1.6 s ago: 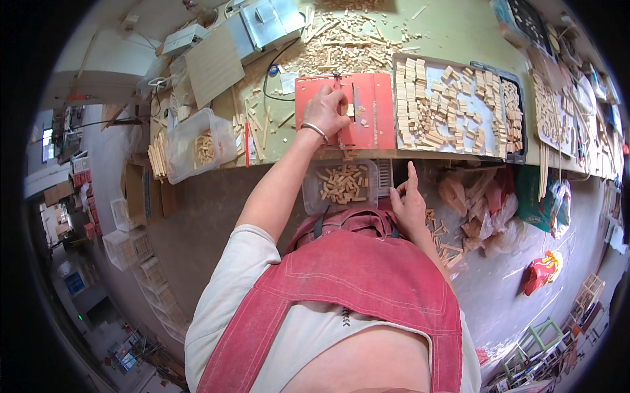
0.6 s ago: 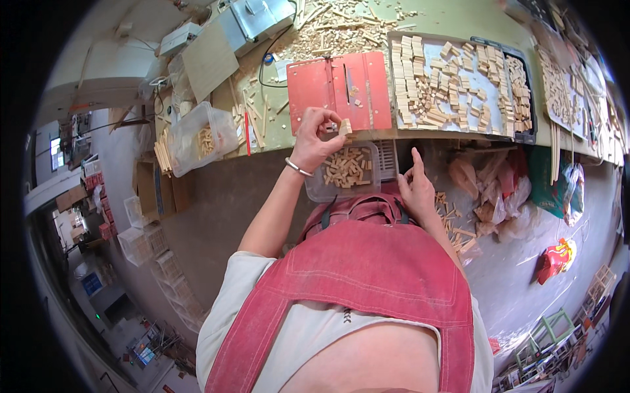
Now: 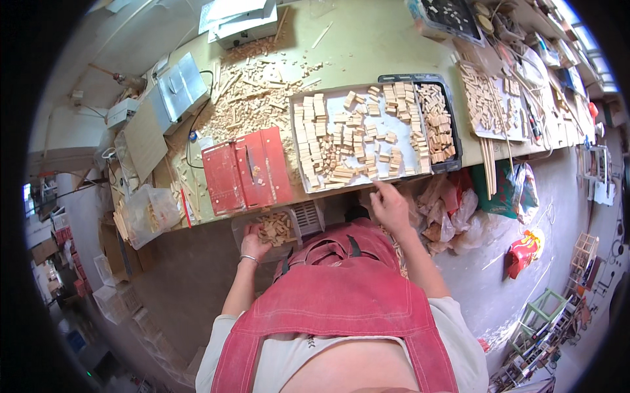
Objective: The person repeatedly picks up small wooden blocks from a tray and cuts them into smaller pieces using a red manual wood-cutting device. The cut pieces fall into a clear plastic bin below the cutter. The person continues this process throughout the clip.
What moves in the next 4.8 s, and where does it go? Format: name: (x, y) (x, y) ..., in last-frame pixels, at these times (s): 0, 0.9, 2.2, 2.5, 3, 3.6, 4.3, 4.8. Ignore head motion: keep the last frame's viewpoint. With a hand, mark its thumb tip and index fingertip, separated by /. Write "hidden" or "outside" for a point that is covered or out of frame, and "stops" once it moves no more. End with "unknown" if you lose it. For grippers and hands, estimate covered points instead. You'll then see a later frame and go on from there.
row of small wooden blocks: hidden hidden (267, 205) (261, 192) (261, 188) (258, 182) (246, 157) (264, 243)
left hand: (268, 243)/(261, 229) (287, 285)/(275, 277) (266, 215)/(257, 197) (259, 197)/(253, 185) (258, 198)/(251, 183) (255, 190)/(249, 177) (248, 166)/(244, 153) (265, 250)/(259, 234)
right hand: (372, 195)/(374, 182) (383, 120)/(381, 112) (273, 208)/(272, 197) (268, 199)/(262, 182) (264, 216)/(271, 179) (290, 223)/(303, 192) (309, 233)/(325, 205) (343, 220)/(358, 197)

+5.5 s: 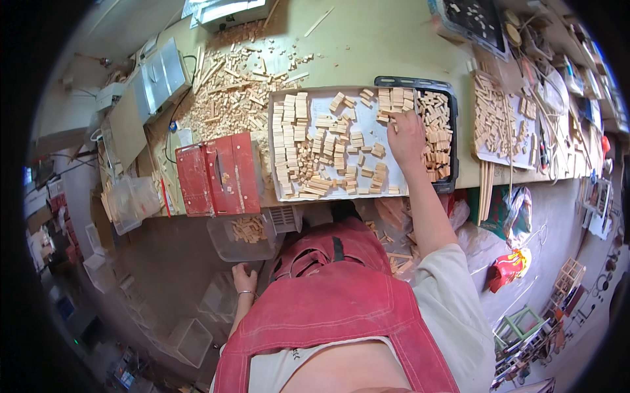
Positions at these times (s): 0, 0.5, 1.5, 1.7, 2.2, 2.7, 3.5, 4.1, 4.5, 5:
row of small wooden blocks: (383, 114) (383, 113) (382, 111) (382, 112) (287, 203) (226, 206) (231, 193) (229, 194) (229, 195) (225, 189)
left hand: (253, 270)/(246, 264) (264, 281)/(257, 276) (272, 284)/(265, 280) (272, 285)/(265, 280) (235, 252)/(221, 245) (229, 214)/(217, 196) (230, 201)/(223, 184) (231, 200)/(224, 184) (231, 202)/(224, 185) (230, 196)/(222, 180)
right hand: (391, 125)/(392, 118) (387, 124)/(388, 110) (386, 122)/(389, 105) (385, 121)/(390, 104) (300, 204)/(296, 186) (239, 208)/(233, 190) (233, 214)/(246, 178) (237, 222)/(242, 189) (243, 219)/(242, 191) (247, 222)/(256, 193)

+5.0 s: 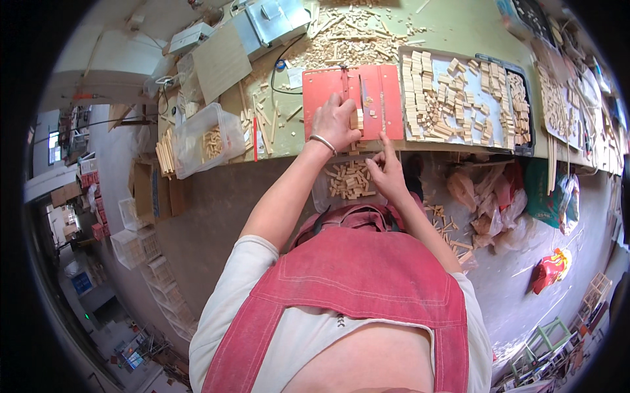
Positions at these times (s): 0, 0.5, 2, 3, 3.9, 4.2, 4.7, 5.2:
row of small wooden blocks: (357, 119) (355, 105) (363, 156) hidden hidden hidden hidden hidden
left hand: (355, 130)/(350, 112) (352, 117)/(349, 98) (360, 172)/(355, 147) (329, 207)/(320, 188) (356, 245)/(340, 235) (360, 246)/(344, 237) (363, 251)/(347, 242) (353, 247)/(337, 238)
right hand: (368, 162)/(383, 132) (389, 175)/(407, 152) (385, 177)/(382, 170) (488, 137)/(491, 131) (487, 86)/(485, 82) (487, 87)/(485, 80) (485, 90)/(483, 83) (483, 91)/(486, 78)

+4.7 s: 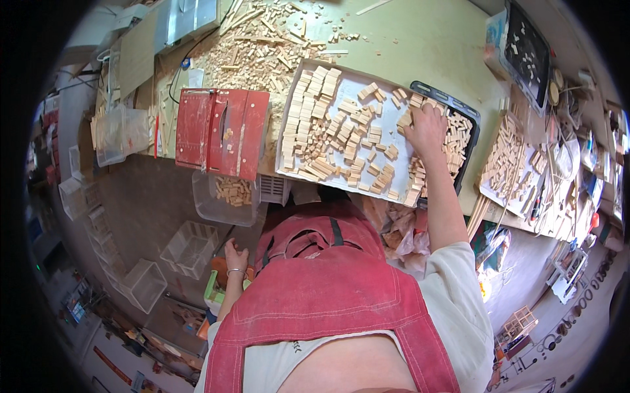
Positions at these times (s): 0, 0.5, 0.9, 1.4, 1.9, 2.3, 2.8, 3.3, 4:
row of small wooden blocks: (406, 120) (398, 120) (254, 184) (211, 164) (216, 156) (216, 158) (216, 145) (219, 131) (220, 137)
left hand: (245, 250)/(233, 238) (236, 245)/(224, 234) (195, 202)/(178, 190) (223, 162)/(223, 143) (226, 159)/(223, 137) (224, 161)/(223, 139) (224, 145)/(223, 127) (227, 134)/(226, 115) (224, 138)/(223, 118)
right hand: (412, 125)/(413, 117) (400, 131)/(410, 116) (266, 181)/(269, 163) (232, 162)/(230, 144) (221, 172)/(241, 139) (221, 170)/(242, 141) (249, 198)/(275, 175) (261, 207)/(287, 189) (266, 214)/(291, 197)

